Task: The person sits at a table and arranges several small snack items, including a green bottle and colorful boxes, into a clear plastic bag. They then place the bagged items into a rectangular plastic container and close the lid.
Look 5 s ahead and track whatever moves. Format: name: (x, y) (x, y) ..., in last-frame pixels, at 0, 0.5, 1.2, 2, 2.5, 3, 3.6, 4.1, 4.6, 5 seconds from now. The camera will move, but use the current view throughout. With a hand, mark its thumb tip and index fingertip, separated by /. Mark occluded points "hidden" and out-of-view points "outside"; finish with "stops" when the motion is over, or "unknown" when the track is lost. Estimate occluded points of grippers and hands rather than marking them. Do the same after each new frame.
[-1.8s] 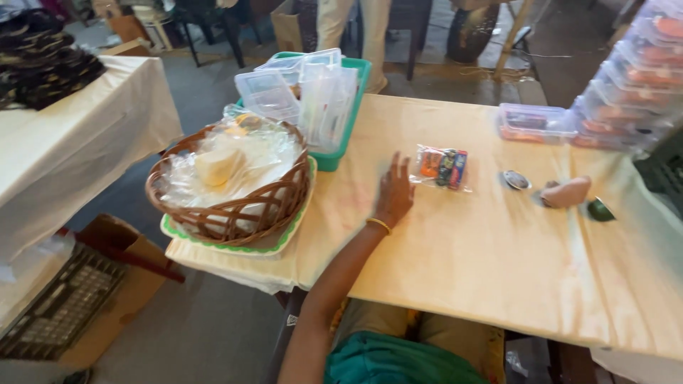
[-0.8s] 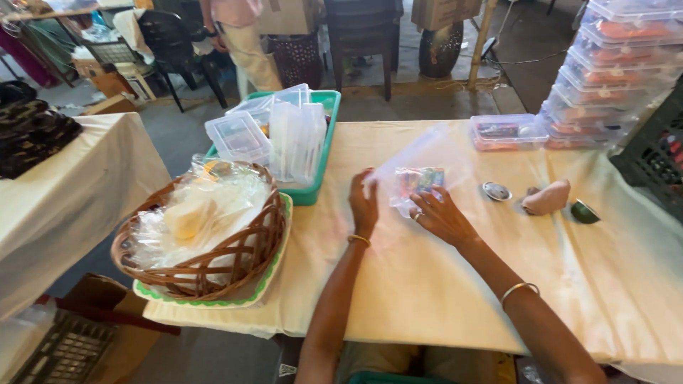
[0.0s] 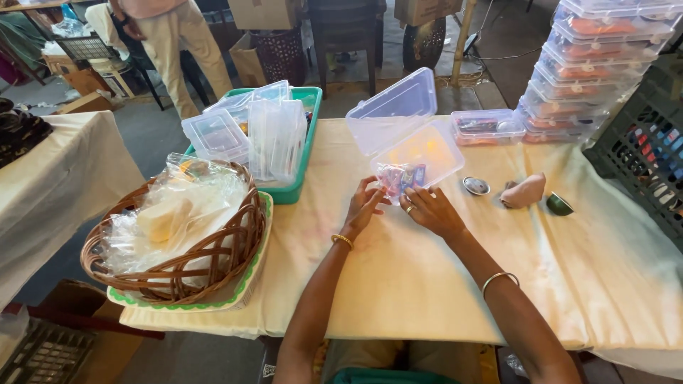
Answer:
clear plastic container with hinged lid: (411, 147) (369, 151) (374, 152) (382, 151) (385, 180) (409, 189) (417, 195) stops
clear bag of colorful snack items: (401, 179) (403, 181) (416, 194) (419, 192) (454, 173) (478, 152) (415, 182) (412, 191) (412, 198) (413, 197)
left hand: (385, 188)/(380, 178) (351, 177)/(361, 181) (350, 178)/(358, 177) (350, 180)/(357, 173) (350, 178)/(356, 183) (373, 191)/(370, 186) (378, 187)/(376, 191) (370, 187)/(369, 179) (394, 180)/(394, 168) (406, 204)/(404, 184)
right hand: (412, 204)/(404, 196) (404, 211)/(402, 203) (450, 199)/(450, 196) (443, 189)/(448, 192) (472, 170)/(477, 170) (499, 159)/(504, 161) (448, 175)/(450, 174) (444, 184)/(450, 178) (440, 193)/(442, 187) (430, 197)/(442, 187)

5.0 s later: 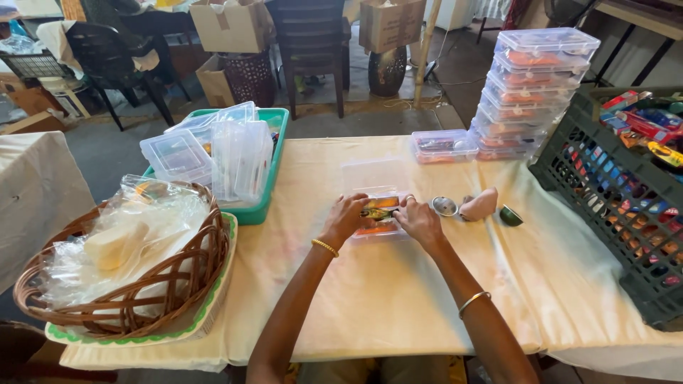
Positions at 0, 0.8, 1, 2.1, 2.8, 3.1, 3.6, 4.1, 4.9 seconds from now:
clear bag of colorful snack items: (379, 214) (378, 216) (381, 217) (386, 223) (373, 216) (371, 216) (367, 210) stops
small round silver tin: (444, 206) (444, 206) (444, 206) (444, 206) (443, 195) (443, 191) (398, 220) stops
left hand: (372, 221)/(369, 202) (364, 230)/(365, 204) (368, 231)/(368, 205) (369, 223)/(377, 201) (388, 239)/(396, 227) (393, 240)/(391, 227) (385, 231)/(383, 224) (385, 236)/(386, 219) (387, 240)/(398, 221)
right hand: (394, 213)/(404, 204) (397, 231)/(388, 197) (399, 234)/(391, 199) (402, 234)/(393, 211) (422, 197)/(428, 184) (446, 199)/(445, 186) (396, 212)/(401, 204) (398, 217)/(407, 210) (414, 208)/(412, 193)

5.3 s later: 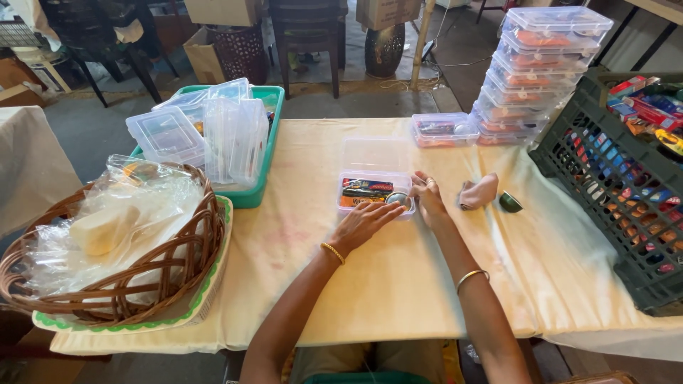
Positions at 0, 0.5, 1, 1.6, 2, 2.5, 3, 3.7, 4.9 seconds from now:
clear plastic container with hinged lid: (377, 190) (372, 188) (367, 187) (365, 186) (386, 179) (418, 146) (435, 110) (446, 109) (453, 107)
clear bag of colorful snack items: (366, 192) (366, 192) (362, 188) (358, 187) (375, 181) (408, 151) (429, 116) (438, 115) (445, 108)
small round silver tin: (398, 201) (398, 201) (392, 197) (387, 194) (409, 173) (442, 142) hidden hidden hidden
left hand: (383, 221)/(403, 205) (380, 217)/(401, 202) (343, 181)/(334, 166) (334, 186)/(327, 180) (349, 184)/(352, 177) (385, 208)/(379, 182) (389, 210)/(391, 202) (384, 207)/(385, 197) (386, 212)/(387, 204)
right hand: (413, 191)/(414, 170) (407, 194)/(404, 165) (398, 188)/(392, 177) (391, 197)/(390, 182) (376, 206)/(378, 177) (417, 175)/(421, 157) (437, 132)/(439, 117) (443, 133)/(449, 112) (460, 117)/(461, 100)

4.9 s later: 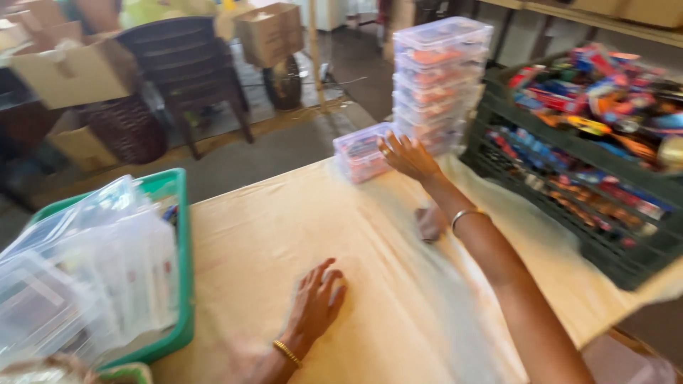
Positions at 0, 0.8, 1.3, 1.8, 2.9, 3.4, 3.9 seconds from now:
small purple and silver tin: hidden hidden hidden hidden hidden (339, 271) (337, 298)
orange snack packet: hidden hidden hidden hidden hidden (388, 277) (391, 260)
small dark green bottle: hidden hidden (618, 111) (638, 79) (595, 65) (378, 256) (441, 267)
small red and blue box: hidden hidden hidden hidden (594, 45) (353, 266) (425, 223)
left hand: (346, 292)/(344, 280) (345, 302)/(342, 288) (346, 277)/(341, 264) (345, 277)/(341, 264) (346, 271)/(342, 259) (356, 301)/(330, 255) (345, 310)/(340, 290)
right hand: (386, 153)/(381, 136) (621, 116)/(635, 100) (626, 126)/(622, 82) (622, 110)/(641, 82) (569, 83)/(594, 58) (383, 261)/(371, 239) (417, 225)/(449, 199)

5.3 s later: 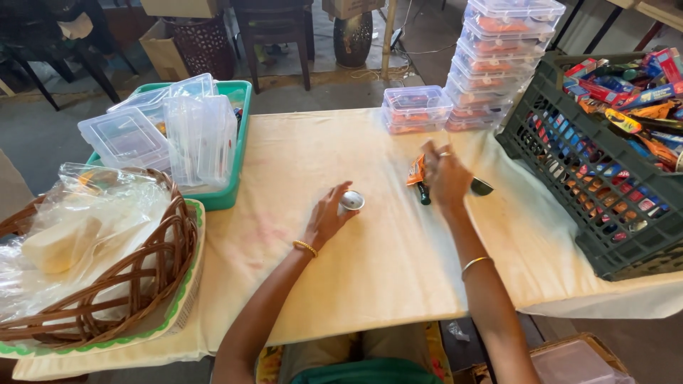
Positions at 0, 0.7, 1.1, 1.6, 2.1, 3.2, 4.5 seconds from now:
pinkish-brown cloth: (440, 160) (342, 190) (353, 188) (345, 186) (338, 184) (348, 170) (322, 180)
small purple and silver tin: (351, 201) (333, 201) (346, 196) (339, 187) (331, 176) (347, 185) (321, 192)
left hand: (360, 210)/(350, 183) (346, 201)/(336, 179) (349, 191)/(348, 181) (333, 187)/(330, 170) (334, 184)/(325, 169) (348, 191)/(343, 177) (319, 183)/(323, 173)
right hand: (427, 158)/(436, 157) (342, 215)/(331, 193) (353, 192)/(364, 166) (320, 202)/(311, 183) (349, 180)/(334, 183) (357, 174)/(343, 172) (330, 198)/(313, 187)

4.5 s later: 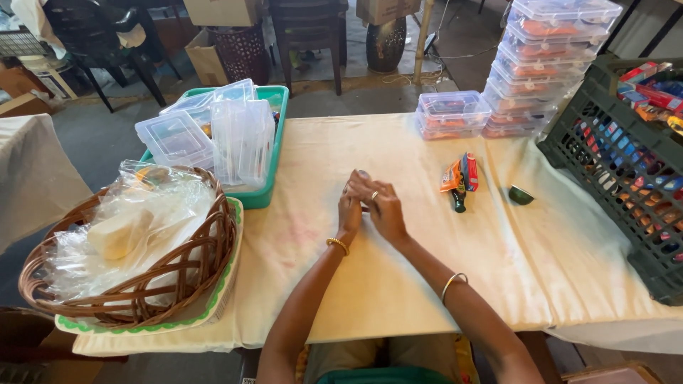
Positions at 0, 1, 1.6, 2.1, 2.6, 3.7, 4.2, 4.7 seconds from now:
pinkish-brown cloth: (363, 179) (359, 181) (375, 171) (383, 178) hidden (385, 201) (391, 201) (394, 221)
small purple and silver tin: (359, 192) hidden (380, 187) (386, 196) hidden (380, 190) (392, 204) (392, 193)
left hand: (357, 183)/(361, 173) (358, 183)/(359, 172) (383, 199)/(376, 178) (389, 209)/(383, 184) (367, 197)/(367, 183) (384, 203)/(378, 191) (393, 215)/(384, 193) (397, 208)/(396, 198)
right hand: (369, 198)/(353, 186) (367, 190)/(363, 171) (386, 188)/(376, 161) (394, 185)/(378, 167) (344, 215)/(347, 180) (395, 185)/(377, 173) (399, 181)/(378, 180) (408, 179)/(378, 181)

